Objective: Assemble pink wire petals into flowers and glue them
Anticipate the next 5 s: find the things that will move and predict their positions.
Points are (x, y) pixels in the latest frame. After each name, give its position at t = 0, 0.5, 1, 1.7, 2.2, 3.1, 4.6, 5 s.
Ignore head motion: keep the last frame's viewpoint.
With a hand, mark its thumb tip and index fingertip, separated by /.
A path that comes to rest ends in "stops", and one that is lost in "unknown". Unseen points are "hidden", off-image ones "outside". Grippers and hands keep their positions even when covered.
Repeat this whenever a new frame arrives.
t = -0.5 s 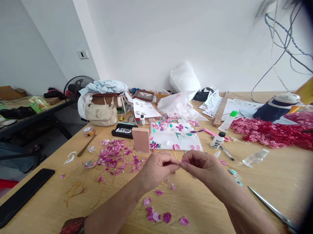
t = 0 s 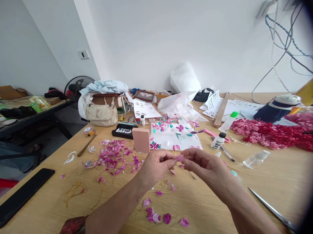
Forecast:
left hand: (179, 161)/(182, 161) (181, 160)/(182, 161) (183, 161)/(183, 160) (184, 164)/(187, 163) (183, 166)/(187, 166) (183, 162)/(185, 160) stops
right hand: (181, 158)/(180, 162) (182, 157)/(182, 166) (182, 158)/(185, 162) (182, 158)/(184, 164) (183, 159)/(183, 165) (183, 158)/(187, 164) (182, 152)/(188, 159) (184, 151)/(190, 159)

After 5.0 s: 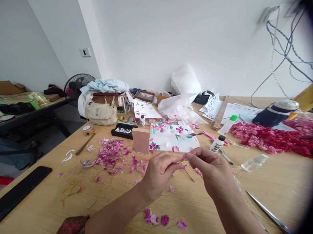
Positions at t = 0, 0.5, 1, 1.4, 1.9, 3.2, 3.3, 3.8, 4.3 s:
small pink wire-petal flower: (184, 157) (180, 157) (182, 159) (181, 159) (180, 159) (179, 157) (179, 157) (179, 156) (180, 163)
left hand: (183, 165)/(187, 160) (179, 160)/(184, 159) (183, 165)/(186, 162) (183, 160)/(185, 160) (183, 161)/(184, 161) (182, 158)/(182, 162) (182, 158)/(182, 162) (180, 159)/(183, 158) (182, 165)/(184, 167)
right hand: (184, 152)/(190, 161) (181, 154)/(185, 161) (182, 156)/(187, 162) (182, 157)/(185, 164) (189, 155)/(192, 164) (184, 154)/(183, 158) (182, 156)/(183, 161) (185, 156)/(184, 158) (179, 159)/(182, 166)

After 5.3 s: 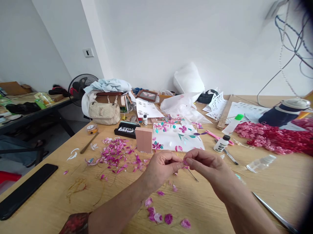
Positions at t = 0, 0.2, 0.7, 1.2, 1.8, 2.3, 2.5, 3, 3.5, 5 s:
small pink wire-petal flower: (184, 163) (184, 162) (184, 157) (184, 157) (179, 150) (182, 154) (183, 154) (177, 148) (177, 148) (178, 154)
left hand: (189, 164)/(188, 166) (187, 163)/(187, 162) (185, 159)/(187, 159) (186, 160)/(186, 160) (178, 154)/(178, 155) (183, 157)/(184, 157) (184, 158)/(184, 157) (176, 151)/(176, 151) (177, 153)/(176, 152) (179, 152)/(179, 155)
right hand: (184, 158)/(186, 165) (184, 158)/(185, 164) (189, 154)/(187, 153) (186, 156)/(189, 164) (183, 155)/(183, 156) (185, 153)/(185, 158) (185, 153)/(185, 156) (176, 155)/(175, 153) (174, 155)/(174, 158) (181, 159)/(181, 162)

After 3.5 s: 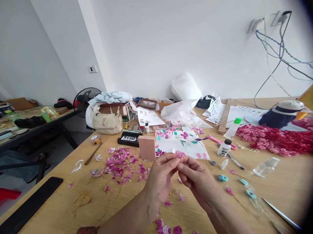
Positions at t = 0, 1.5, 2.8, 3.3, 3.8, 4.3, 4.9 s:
small pink wire-petal flower: (179, 155) (181, 160) (180, 158) (181, 160) (182, 161) stops
left hand: (179, 159)/(179, 158) (182, 158)/(182, 161) (179, 155)/(180, 159) (179, 157)/(181, 161) (182, 158)/(183, 163) (181, 159)/(183, 163) (181, 158)/(186, 164)
right hand: (177, 161)/(177, 164) (184, 165)/(185, 168) (182, 162)/(182, 165) (181, 161)/(184, 166) (184, 162)/(186, 168) (184, 162)/(185, 167) (185, 161)/(187, 168)

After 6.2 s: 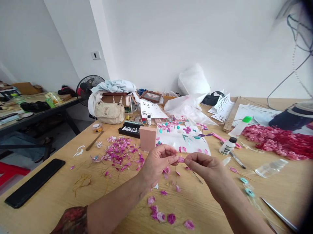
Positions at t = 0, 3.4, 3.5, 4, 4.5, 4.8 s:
small pink wire-petal flower: (181, 160) (208, 197) (233, 196) (306, 195) (291, 192) (290, 193)
round red dish of white glue: hidden (209, 116) (215, 126) (223, 199) stops
left hand: (180, 156)/(178, 154) (217, 120)/(215, 120) (219, 128)/(216, 130) (229, 207)/(225, 213) unknown
right hand: (183, 159)/(186, 166) (214, 197)/(215, 206) (245, 197)/(245, 206) outside (298, 196)/(295, 199) (300, 197)/(296, 200)

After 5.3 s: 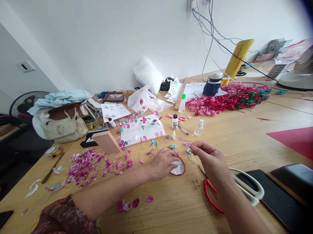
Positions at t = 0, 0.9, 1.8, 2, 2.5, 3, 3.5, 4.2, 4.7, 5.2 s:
small pink wire-petal flower: (188, 145) (184, 148) (168, 154) (163, 153) (152, 154) (153, 158) (154, 157) (161, 151) (173, 144) (173, 143)
left hand: (178, 167)/(180, 162) (184, 185)/(184, 167) (167, 153)/(170, 154) (163, 152)/(165, 155) (150, 153)/(153, 157) (149, 158)/(154, 159) (151, 158)/(155, 158) (153, 159)/(158, 156) (183, 188)/(180, 167) (174, 162)/(175, 160)
right hand: (190, 147)/(191, 149) (186, 148)/(188, 150) (167, 153)/(172, 157) (163, 154)/(168, 157) (152, 154)/(157, 159) (155, 156)/(159, 162) (156, 156)/(160, 162) (162, 151)/(166, 156) (174, 145)/(177, 148) (174, 145)/(178, 149)

